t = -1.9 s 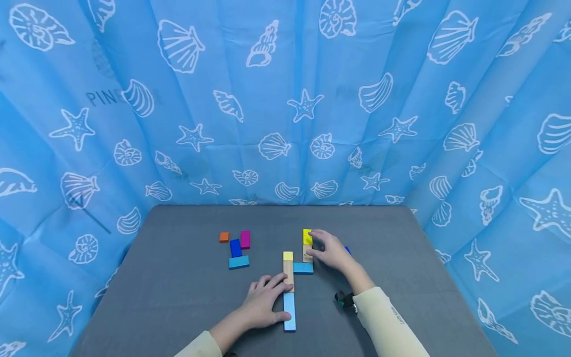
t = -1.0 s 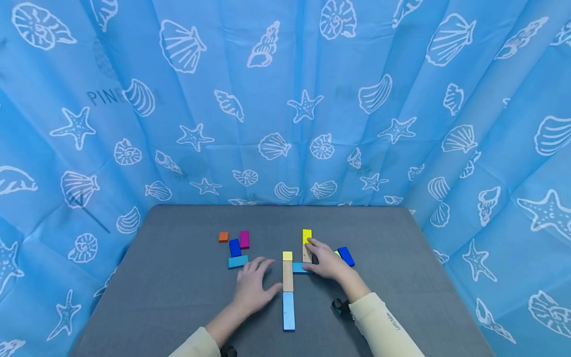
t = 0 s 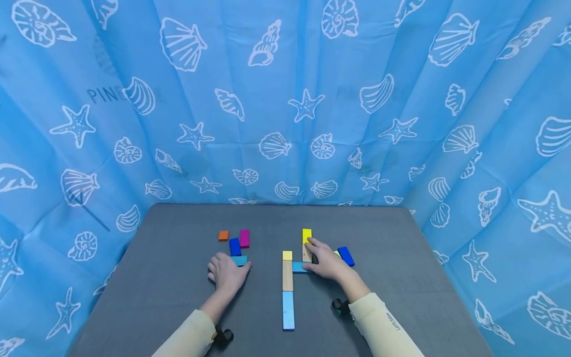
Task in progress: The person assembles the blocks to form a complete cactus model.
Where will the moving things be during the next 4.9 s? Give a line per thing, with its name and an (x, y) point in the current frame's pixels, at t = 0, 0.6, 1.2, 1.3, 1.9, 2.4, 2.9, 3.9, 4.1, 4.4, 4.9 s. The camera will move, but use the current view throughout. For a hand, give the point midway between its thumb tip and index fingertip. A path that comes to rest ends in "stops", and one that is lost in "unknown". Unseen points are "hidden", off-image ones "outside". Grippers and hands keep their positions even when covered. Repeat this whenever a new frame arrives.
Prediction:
teal rectangular block: (239, 261) (248, 258) (259, 251) (262, 248) (280, 235) (286, 240) stops
left hand: (244, 261) (254, 257) (267, 250) (270, 246) (287, 234) (293, 239) (294, 240) (298, 258) (300, 270) unknown

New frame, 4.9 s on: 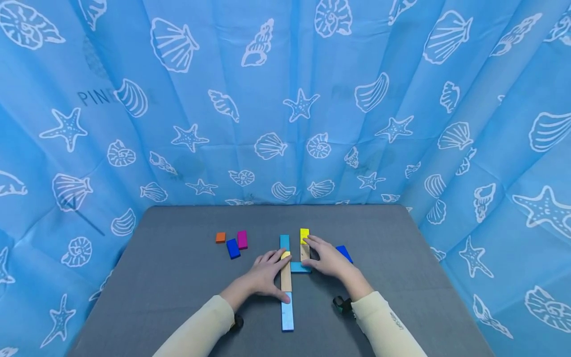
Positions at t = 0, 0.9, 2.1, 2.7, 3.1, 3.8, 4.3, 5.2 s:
dark blue rectangular block: (344, 254) (343, 255) (343, 244) (325, 232) (318, 227) (301, 223) (292, 223) (283, 227)
right hand: (309, 250) (343, 245) (347, 244) (329, 231) (321, 226) (305, 221) (295, 221) (288, 225)

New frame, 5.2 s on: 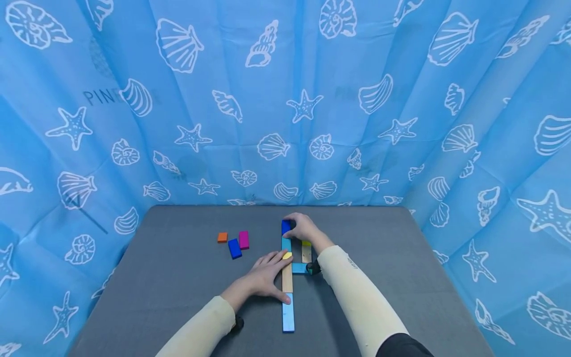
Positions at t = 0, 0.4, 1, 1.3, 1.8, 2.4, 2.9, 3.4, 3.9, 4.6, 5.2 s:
lime green square block: (334, 257) (334, 257) (334, 257) (334, 257) (334, 257) (334, 257) (334, 257) (333, 257) (327, 242) (313, 223) (299, 215)
right hand: (290, 226) (290, 224) (300, 214) (308, 222) (326, 241) (338, 259) (338, 258) (337, 257) (331, 242) (316, 223) (302, 215)

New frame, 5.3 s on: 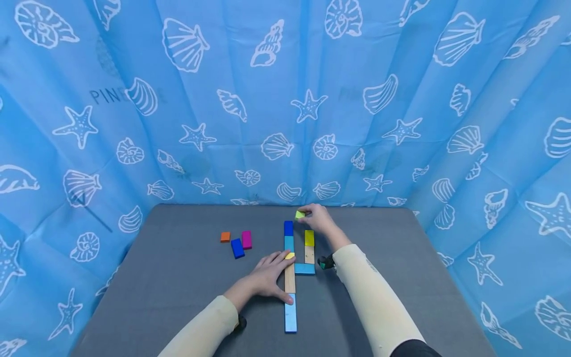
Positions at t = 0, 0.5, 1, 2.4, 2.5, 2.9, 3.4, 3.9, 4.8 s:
lime green square block: (300, 214) (290, 214) stops
right hand: (303, 215) (294, 213) (292, 214) (296, 208) (297, 209) (302, 224) (311, 250) unknown

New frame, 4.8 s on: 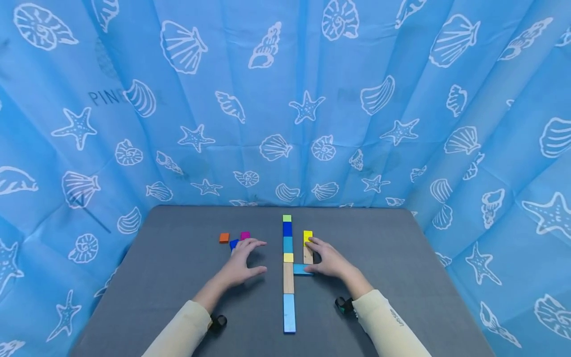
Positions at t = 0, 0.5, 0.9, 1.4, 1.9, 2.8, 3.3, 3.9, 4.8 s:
dark blue rectangular block: (234, 244) (236, 249) (237, 251) (238, 262) (254, 254) (274, 250) stops
left hand: (272, 256) (245, 247) (242, 251) (246, 263) (262, 255) (280, 250) (281, 251) (272, 241) (255, 239)

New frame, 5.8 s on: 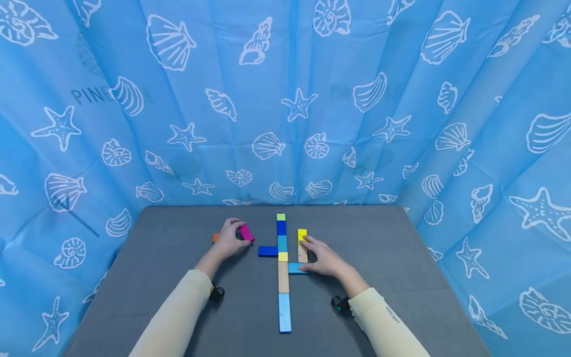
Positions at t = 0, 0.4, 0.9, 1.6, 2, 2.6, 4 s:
magenta rectangular block: (246, 233) (252, 230) (262, 235) stops
left hand: (252, 232) (258, 229) (267, 233) (268, 234) (262, 231) (237, 228) (226, 237)

